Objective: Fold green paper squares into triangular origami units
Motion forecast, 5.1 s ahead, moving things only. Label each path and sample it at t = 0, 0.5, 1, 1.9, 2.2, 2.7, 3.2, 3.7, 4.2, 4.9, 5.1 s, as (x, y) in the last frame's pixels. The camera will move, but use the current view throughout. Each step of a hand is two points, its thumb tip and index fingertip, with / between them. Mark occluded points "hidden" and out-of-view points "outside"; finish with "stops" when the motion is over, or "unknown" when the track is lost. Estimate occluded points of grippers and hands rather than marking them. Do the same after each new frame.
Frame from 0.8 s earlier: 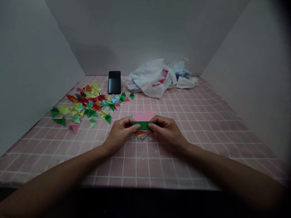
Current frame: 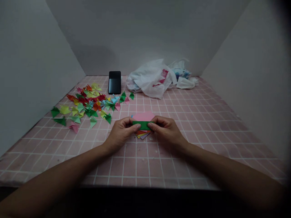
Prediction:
green paper sheet: (143, 125) (142, 129) (142, 129) (143, 132) (142, 129) (143, 129) (146, 126) (145, 123) (142, 127) (144, 126) (143, 134)
left hand: (142, 126)/(139, 127) (143, 128)/(142, 130) (142, 127)/(141, 131) (141, 125)/(140, 130) (148, 132)/(143, 134) (145, 130)/(143, 134) (142, 128)/(137, 134) (142, 125)/(136, 130) (143, 127)/(138, 130) (141, 122)/(138, 128) (144, 130)/(142, 134)
right hand: (147, 125)/(152, 130) (146, 127)/(150, 132) (145, 127)/(148, 132) (145, 129)/(148, 135) (146, 129)/(148, 134) (146, 127)/(149, 132) (143, 129)/(147, 132) (146, 126)/(150, 129) (144, 128)/(151, 132) (148, 122)/(152, 126) (145, 127)/(149, 131)

